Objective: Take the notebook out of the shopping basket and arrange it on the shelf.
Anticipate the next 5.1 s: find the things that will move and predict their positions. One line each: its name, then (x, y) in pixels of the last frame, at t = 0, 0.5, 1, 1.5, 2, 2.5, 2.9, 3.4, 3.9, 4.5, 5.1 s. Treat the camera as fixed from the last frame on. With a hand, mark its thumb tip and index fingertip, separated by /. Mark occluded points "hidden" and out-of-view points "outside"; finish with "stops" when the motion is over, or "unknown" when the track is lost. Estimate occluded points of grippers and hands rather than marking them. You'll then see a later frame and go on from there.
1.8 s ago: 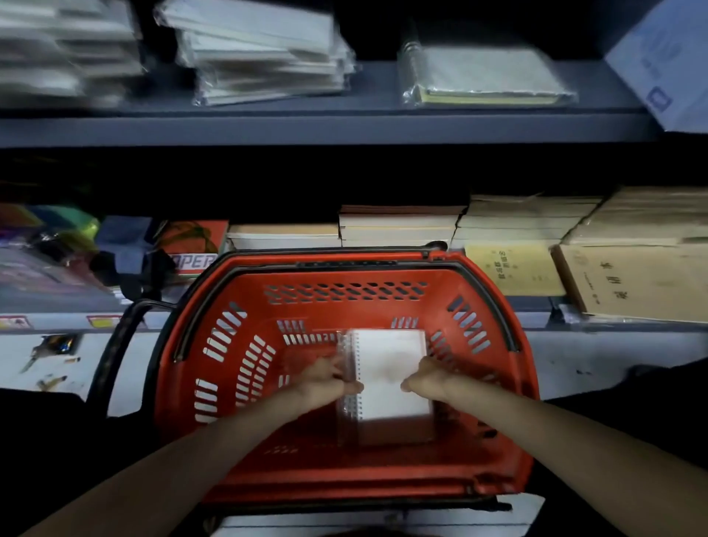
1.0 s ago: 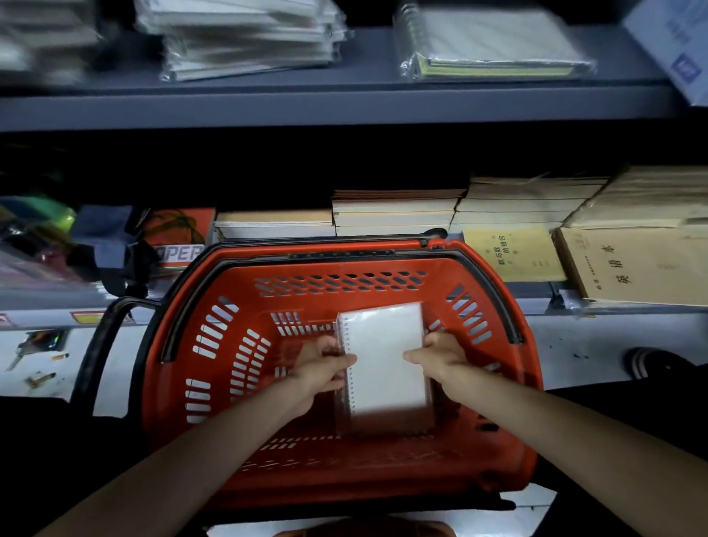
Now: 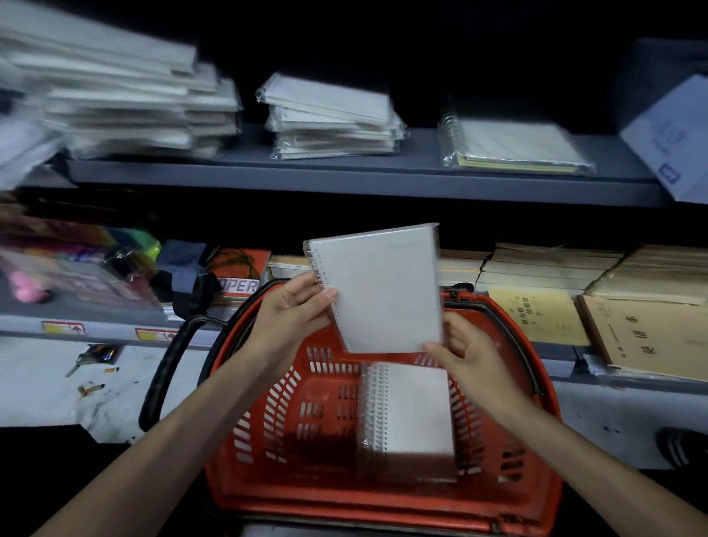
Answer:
white spiral notebook in plastic wrap: (381, 290) (381, 221) (353, 90) (327, 82) stops
white spiral notebook in plastic wrap: (413, 419) (413, 419) (413, 419) (413, 419) (413, 419) (413, 419) (413, 419) (429, 400) (424, 394) (376, 325) (354, 235)
left hand: (332, 295)/(336, 276) (335, 301)/(326, 256) (309, 182)/(281, 108) (296, 96)/(261, 86) (314, 158)/(280, 84) (375, 378)/(356, 280) (381, 443)/(378, 369) (392, 405)/(384, 400) (382, 398)/(373, 390) (327, 306)/(330, 297) (305, 269)/(292, 237)
right hand: (425, 344)/(421, 318) (420, 297)/(418, 263) (415, 145)/(429, 115) (380, 99)/(384, 117) (370, 144)/(390, 89) (421, 378)/(423, 285) (424, 439)/(429, 369) (421, 407)/(435, 401) (438, 395)/(443, 395) (411, 316)/(419, 305) (421, 297)/(418, 256)

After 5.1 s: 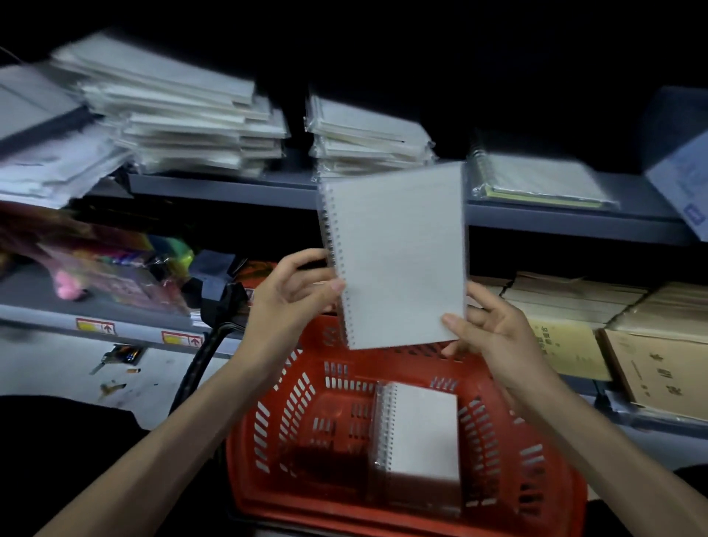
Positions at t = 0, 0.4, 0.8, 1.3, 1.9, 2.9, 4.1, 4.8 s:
white spiral notebook in plastic wrap: (396, 257) (408, 183) (388, 57) (367, 96) (365, 115) stops
white spiral notebook in plastic wrap: (421, 443) (421, 443) (421, 443) (421, 443) (421, 443) (424, 441) (416, 312) (434, 208)
left hand: (340, 285)/(328, 255) (361, 289)/(334, 199) (335, 141)/(327, 70) (313, 101)/(303, 96) (403, 261)/(381, 187) (411, 448)/(391, 424) (374, 320)/(372, 309) (361, 272)/(368, 246)
right hand: (446, 319)/(444, 280) (450, 263)/(461, 216) (434, 143)/(454, 90) (396, 125)/(418, 133) (407, 299)/(440, 194) (417, 449)/(456, 415) (439, 333)/(450, 314) (468, 285)/(466, 256)

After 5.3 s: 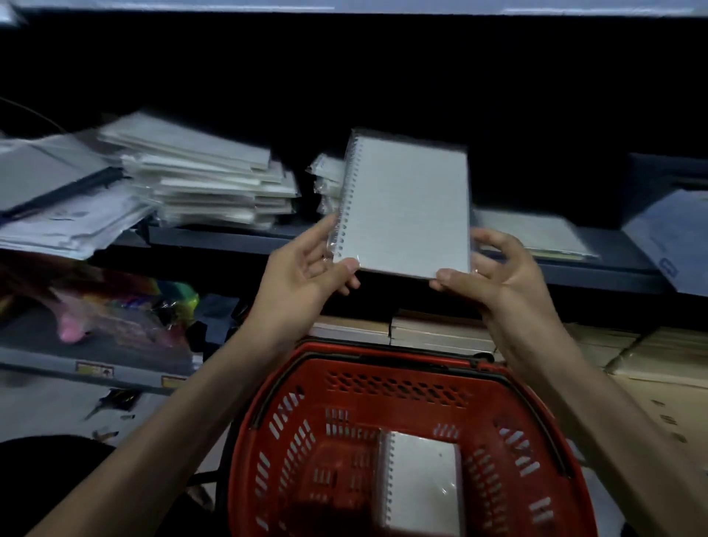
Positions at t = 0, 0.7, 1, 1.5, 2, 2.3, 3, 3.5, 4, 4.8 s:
white spiral notebook in plastic wrap: (404, 206) (364, 165) (367, 158) (365, 170) stops
spiral notebook with colored tabs: (421, 485) (421, 485) (421, 485) (421, 485) (421, 485) (431, 480) (422, 454) (438, 403) (458, 339) (571, 196)
left hand: (348, 265)/(329, 214) (336, 164)/(325, 166) (340, 175)/(307, 158) (405, 357)/(384, 289) (413, 492)/(393, 450) (395, 493)/(387, 468) (395, 455)/(389, 438) (397, 396)/(397, 374) (406, 329)/(405, 307) (501, 289)/(483, 204)
right hand: (439, 277)/(466, 233) (402, 180)/(424, 202) (408, 185)/(439, 165) (453, 407)/(434, 311) (451, 526)/(455, 467) (434, 503)/(448, 495) (441, 447)/(447, 451) (451, 430)/(460, 404) (484, 397)/(488, 363) (616, 260)/(617, 223)

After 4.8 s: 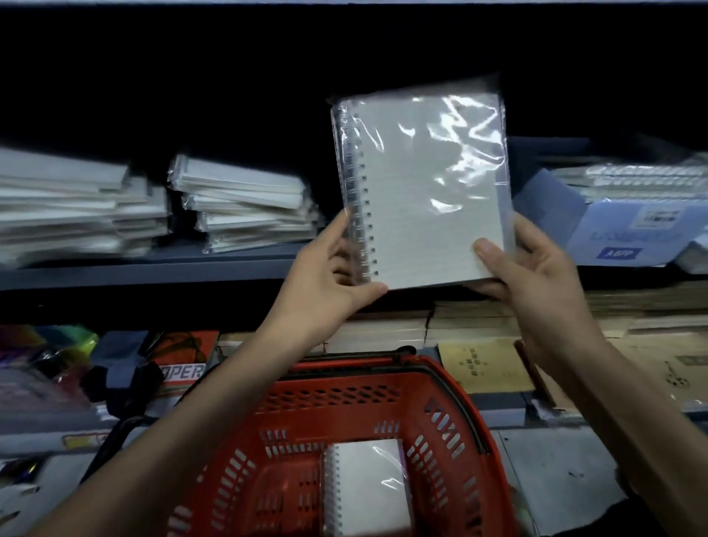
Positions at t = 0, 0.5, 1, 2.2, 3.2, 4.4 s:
spiral notebook with colored tabs: (426, 188) (410, 207) (422, 217) stops
spiral notebook with colored tabs: (368, 488) (368, 488) (368, 488) (366, 497) (345, 446) (389, 283)
left hand: (385, 288)/(358, 203) (403, 217)/(375, 237) (396, 259)/(370, 221) (348, 515)/(323, 448) (317, 454)/(313, 439) (321, 383)/(311, 320)
right hand: (483, 244)/(481, 208) (443, 211)/(448, 219) (438, 250)/(457, 218) (369, 512)/(400, 458) (365, 438)/(386, 437) (435, 363)/(429, 329)

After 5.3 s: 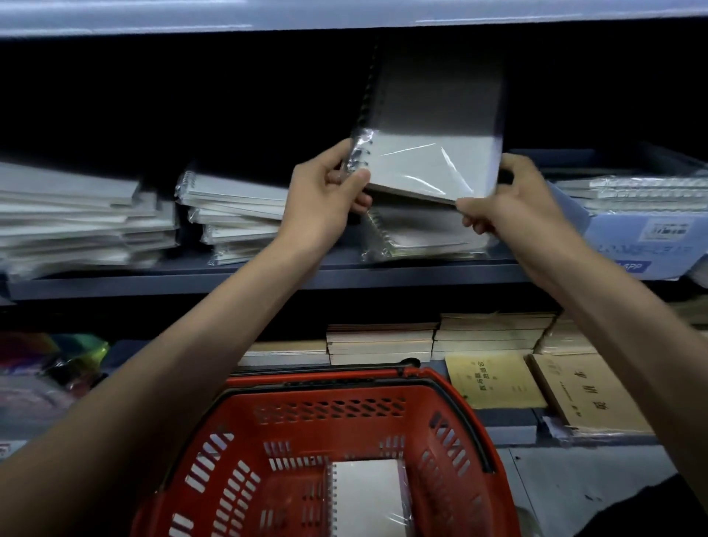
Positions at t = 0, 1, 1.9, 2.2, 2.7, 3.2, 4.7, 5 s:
spiral notebook with colored tabs: (431, 131) (414, 228) (414, 228) (414, 228) (414, 228) (414, 228) hidden hidden
spiral notebook with colored tabs: (370, 500) (370, 500) (370, 520) (367, 516) (352, 464) (354, 390) (405, 203) (411, 210)
left hand: (358, 176)/(346, 148) (352, 407)/(338, 317) (343, 508)/(327, 501) (335, 503)/(327, 500) (312, 463)/(305, 451) (296, 383)/(292, 366) (373, 225)/(349, 211) (357, 290)/(324, 230)
right hand: (458, 199)/(480, 168) (388, 411)/(400, 314) (370, 523)/(405, 486) (385, 508)/(406, 506) (371, 481)/(381, 459) (403, 436)/(402, 407) (447, 210)/(469, 202) (412, 278)/(456, 224)

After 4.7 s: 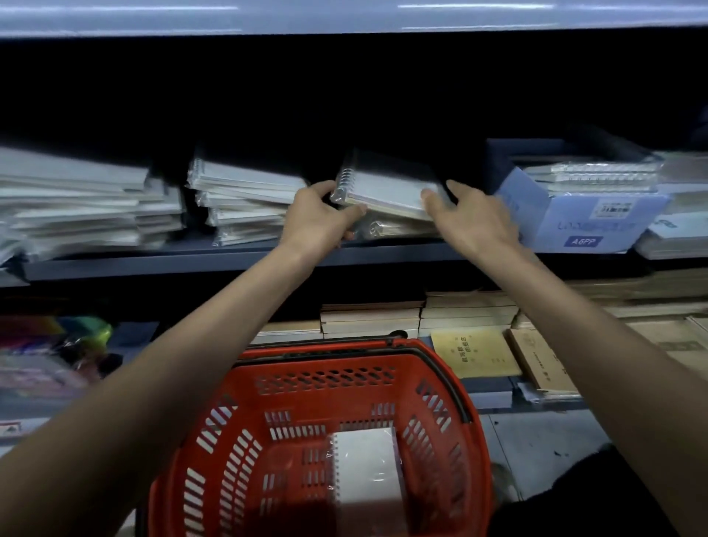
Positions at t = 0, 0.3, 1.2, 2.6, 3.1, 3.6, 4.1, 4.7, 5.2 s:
spiral notebook with colored tabs: (368, 478) (368, 478) (368, 478) (339, 423) (330, 368) (304, 306) (350, 249) (403, 143) (400, 164)
left hand: (363, 207)/(342, 195) (351, 262)/(320, 211) (328, 511)/(326, 433) (321, 434)/(316, 417) (304, 373)/(298, 352) (269, 318)/(274, 304) (315, 323)/(297, 275) (364, 189)/(357, 159) (388, 171)/(356, 173)
right hand: (429, 193)/(448, 186) (398, 250)/(435, 204) (364, 492)/(375, 426) (358, 426)/(368, 412) (358, 374)/(370, 354) (360, 362)/(361, 327) (397, 321)/(399, 290) (449, 161)/(460, 155) (440, 174)/(446, 190)

